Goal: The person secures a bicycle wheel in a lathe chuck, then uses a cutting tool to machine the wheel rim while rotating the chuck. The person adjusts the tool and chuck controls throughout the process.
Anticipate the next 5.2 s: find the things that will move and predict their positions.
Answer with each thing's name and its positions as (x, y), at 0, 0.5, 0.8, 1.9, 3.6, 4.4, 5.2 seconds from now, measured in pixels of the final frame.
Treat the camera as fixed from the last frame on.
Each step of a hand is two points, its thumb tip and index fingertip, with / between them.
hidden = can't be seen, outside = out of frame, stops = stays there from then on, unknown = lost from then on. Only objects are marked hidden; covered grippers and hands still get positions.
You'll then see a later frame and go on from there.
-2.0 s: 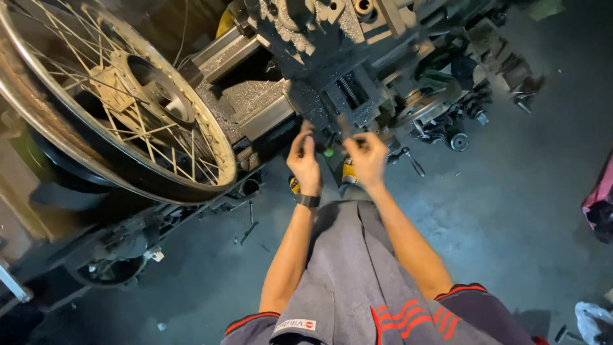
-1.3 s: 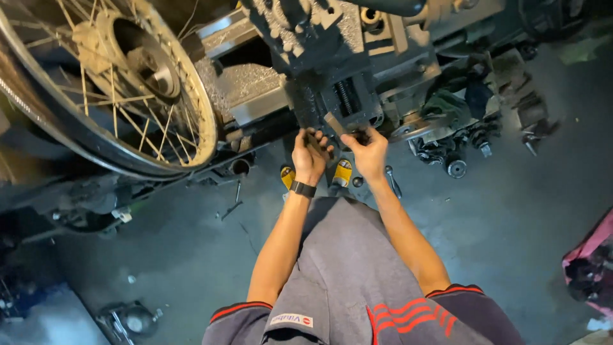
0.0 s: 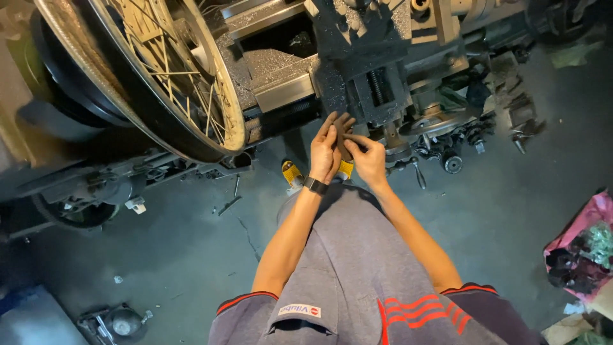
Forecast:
curved steel cutting tool: (340, 137) (331, 146) (328, 142) (359, 141) (274, 73) outside (292, 2)
flat metal shim: (354, 140) (371, 128) (353, 138) (379, 138) outside outside outside
left hand: (333, 127)/(332, 111) (321, 130)/(331, 121) (321, 130)/(327, 118) (359, 141)/(357, 129) (281, 79)/(273, 73) outside outside
right hand: (345, 139)/(344, 135) (369, 134)/(369, 125) (349, 145)/(353, 143) (369, 146)/(371, 147) (446, 11)/outside outside outside

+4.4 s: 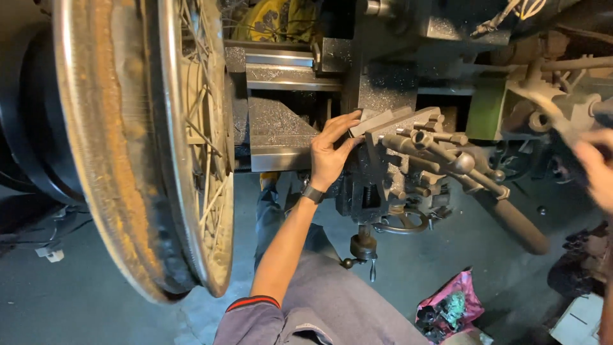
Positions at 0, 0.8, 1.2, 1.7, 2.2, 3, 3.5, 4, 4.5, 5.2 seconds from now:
curved steel cutting tool: (374, 123) (351, 131) (351, 137) (358, 130) (355, 127) (354, 137) (347, 137) stops
flat metal shim: (430, 126) (368, 105) (372, 109) (391, 95) (388, 105) hidden hidden hidden hidden hidden
T-handle socket wrench: (462, 163) (462, 163) (462, 163) (462, 163) (462, 163) (462, 163) (459, 170) (437, 151) (436, 154) (420, 141)
left hand: (365, 137)/(359, 121) (365, 129)/(356, 120) (366, 134)/(360, 120) (362, 126)/(366, 113) (359, 123)/(365, 111) (362, 138)/(366, 123) (366, 147)/(370, 130) (367, 149)/(369, 134) (363, 146)/(365, 130) (364, 146)/(365, 129)
right hand: (558, 129)/(562, 123) (369, 119)/(372, 117) (369, 123)/(369, 121) (396, 96)/(394, 99) (401, 103)/(392, 105) (489, 142)/(487, 82) (421, 241)/(426, 211) (487, 149)/(486, 131) (485, 224)/(433, 192) (411, 153)/(438, 94)

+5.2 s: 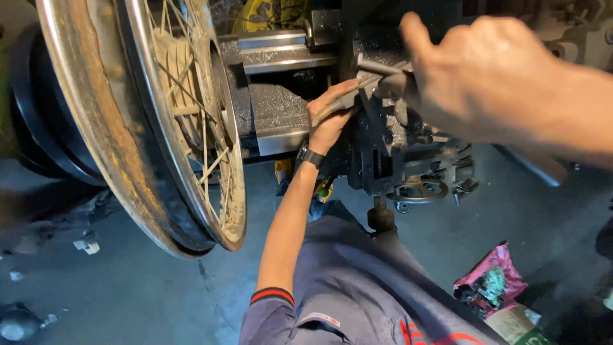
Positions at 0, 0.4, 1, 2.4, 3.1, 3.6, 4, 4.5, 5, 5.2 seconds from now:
curved steel cutting tool: (343, 101) (346, 99) (350, 96) (350, 90) (349, 102) (342, 106) stops
T-handle socket wrench: (407, 75) (455, 73) (469, 64) (475, 85) (476, 80) (435, 67) (404, 57) (369, 46) (356, 55) (370, 44)
left hand: (359, 102)/(357, 83) (361, 102)/(358, 85) (358, 106)/(353, 87) (358, 76)/(356, 65) (355, 112)/(339, 72) (322, 208)/(319, 193) (309, 231)/(308, 220) (303, 205)/(306, 195) (289, 203)/(293, 194) (287, 204)/(292, 195)
right hand: (396, 84)/(418, 19) (460, 81)/(452, 54) (478, 81)/(437, 61) (486, 108)/(516, 89) (516, 84)/(515, 73) unknown

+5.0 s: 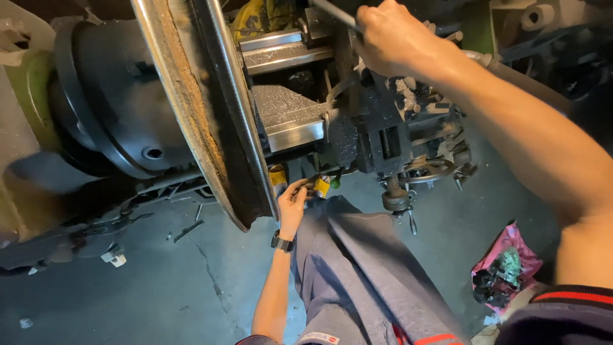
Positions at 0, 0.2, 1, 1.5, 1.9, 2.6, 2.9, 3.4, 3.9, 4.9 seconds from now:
T-handle socket wrench: (359, 25) (373, 9) (439, 43) (444, 31) (441, 34) (467, 19) (491, 6) (439, 22) (457, 31) (461, 31)
left hand: (305, 189)/(308, 180) (304, 189)/(307, 181) (337, 180)/(340, 170) (352, 167)/(356, 155) (377, 163)/(381, 151) outside outside (381, 89)/(377, 70) outside (427, 85)/(428, 55)
right hand: (356, 37)/(367, 38) (370, 30)/(372, 21) (465, 31)/(433, 37) (470, 24)/(434, 22) (459, 32)/(411, 20) (427, 14)/(471, 23) (458, 23)/(469, 9) (446, 28)/(428, 30) (419, 40)/(442, 20) (472, 33)/(455, 26)

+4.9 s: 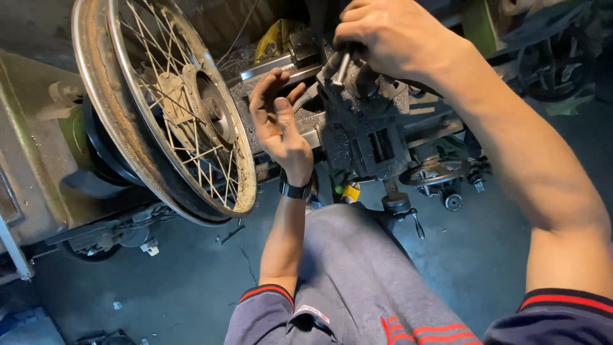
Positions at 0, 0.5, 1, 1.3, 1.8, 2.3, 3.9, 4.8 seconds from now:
T-handle socket wrench: (351, 46) (336, 51) (331, 48) (334, 49) (374, 24) (372, 24) (347, 39) (334, 49)
left hand: (279, 102)/(273, 80) (296, 40)/(286, 17) (271, 26)/(265, 5) (261, 9)/(269, 1) (268, 79)/(261, 59) (271, 76)/(263, 57) (296, 8)/outside (276, 5)/outside
right hand: (362, 46)/(343, 43) (324, 75)/(346, 44) (309, 64)/(348, 47) (308, 59)/(343, 44) (384, 36)/(367, 18) (383, 30)/(363, 22) (355, 50)/(353, 32) (317, 60)/(338, 42)

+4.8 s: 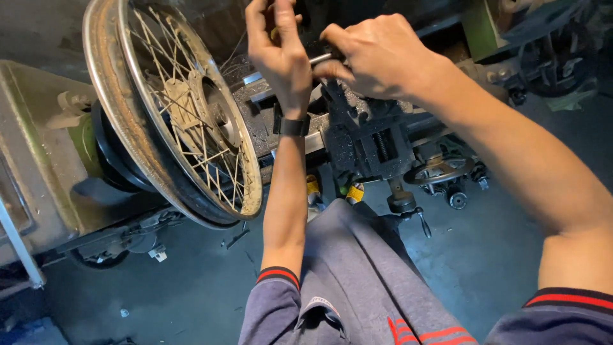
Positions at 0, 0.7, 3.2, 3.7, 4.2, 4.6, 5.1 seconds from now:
spoked metal wheel: (175, 107) (175, 107) (215, 159) (215, 134) stops
lathe switch lever with pale tip: (158, 253) (158, 253) (175, 235) (169, 222) hidden hidden hidden
left hand: (280, 12)/outside outside (159, 252)/(171, 246) (187, 231)/(182, 223) (341, 269)/(344, 278) (368, 290)/(372, 299) (431, 210)/(392, 206)
right hand: (320, 64)/(340, 46) (315, 64)/(340, 37) (241, 137)/(234, 145) (447, 274)/(447, 271) (427, 188)/(428, 185) (445, 173)/(447, 176) (455, 177)/(454, 191)

